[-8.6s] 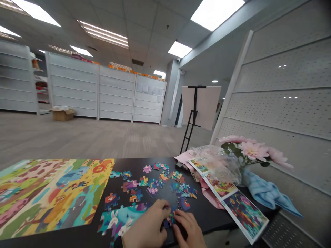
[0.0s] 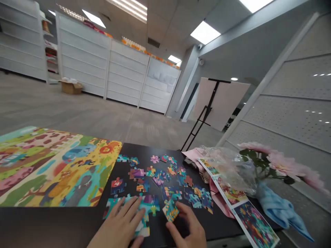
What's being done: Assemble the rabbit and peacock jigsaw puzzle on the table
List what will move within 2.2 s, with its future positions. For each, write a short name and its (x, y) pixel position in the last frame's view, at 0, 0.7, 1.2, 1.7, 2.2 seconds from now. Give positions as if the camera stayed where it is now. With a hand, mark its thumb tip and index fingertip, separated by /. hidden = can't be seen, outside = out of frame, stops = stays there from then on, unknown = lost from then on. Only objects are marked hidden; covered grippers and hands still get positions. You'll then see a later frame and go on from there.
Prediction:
teal puzzle piece with yellow leaves: (171, 210) (161, 224) (158, 224) stops
left hand: (141, 235)/(147, 212) (141, 236)/(147, 213) (140, 235)/(148, 211) (136, 235)/(151, 219) (134, 234)/(151, 219)
right hand: (172, 220)/(176, 205) (165, 235)/(166, 228) (161, 210)/(158, 210) (169, 212)/(162, 211) (161, 234)/(153, 229)

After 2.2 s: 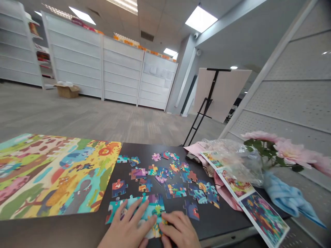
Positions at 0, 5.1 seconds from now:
left hand: (139, 234)/(156, 218) (146, 222)/(150, 216)
right hand: (166, 233)/(158, 228) (190, 161)/(190, 161)

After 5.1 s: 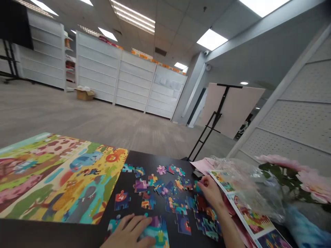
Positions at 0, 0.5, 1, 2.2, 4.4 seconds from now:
assembled rabbit puzzle section: (145, 231) (145, 231) (145, 231) outside (146, 239)
dark teal puzzle piece: (198, 186) (160, 219) (156, 221) hidden hidden
left hand: outside/(151, 243) outside outside outside (116, 238)/(128, 222)
right hand: (197, 182)/(197, 181) (160, 215)/(159, 210) (158, 216)/(157, 211) (172, 221)/(168, 219) (170, 230)/(167, 229)

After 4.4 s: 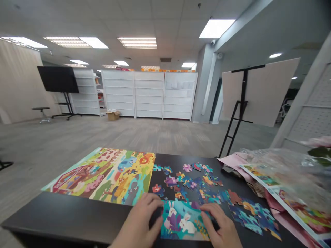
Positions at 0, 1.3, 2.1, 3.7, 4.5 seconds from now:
assembled rabbit puzzle section: (184, 220) (198, 230) (194, 225) (194, 225) (185, 231)
teal puzzle piece with yellow leaves: (204, 231) hidden outside hidden hidden
teal puzzle piece with orange-yellow plant: hidden hidden hidden (182, 175) (163, 241)
left hand: (159, 215)/(166, 204) (163, 198)/(169, 194) (166, 211)/(171, 204) (185, 183)/(187, 172) outside/(170, 244)
right hand: (202, 213)/(200, 213) outside/(211, 243) outside/(278, 232) unknown

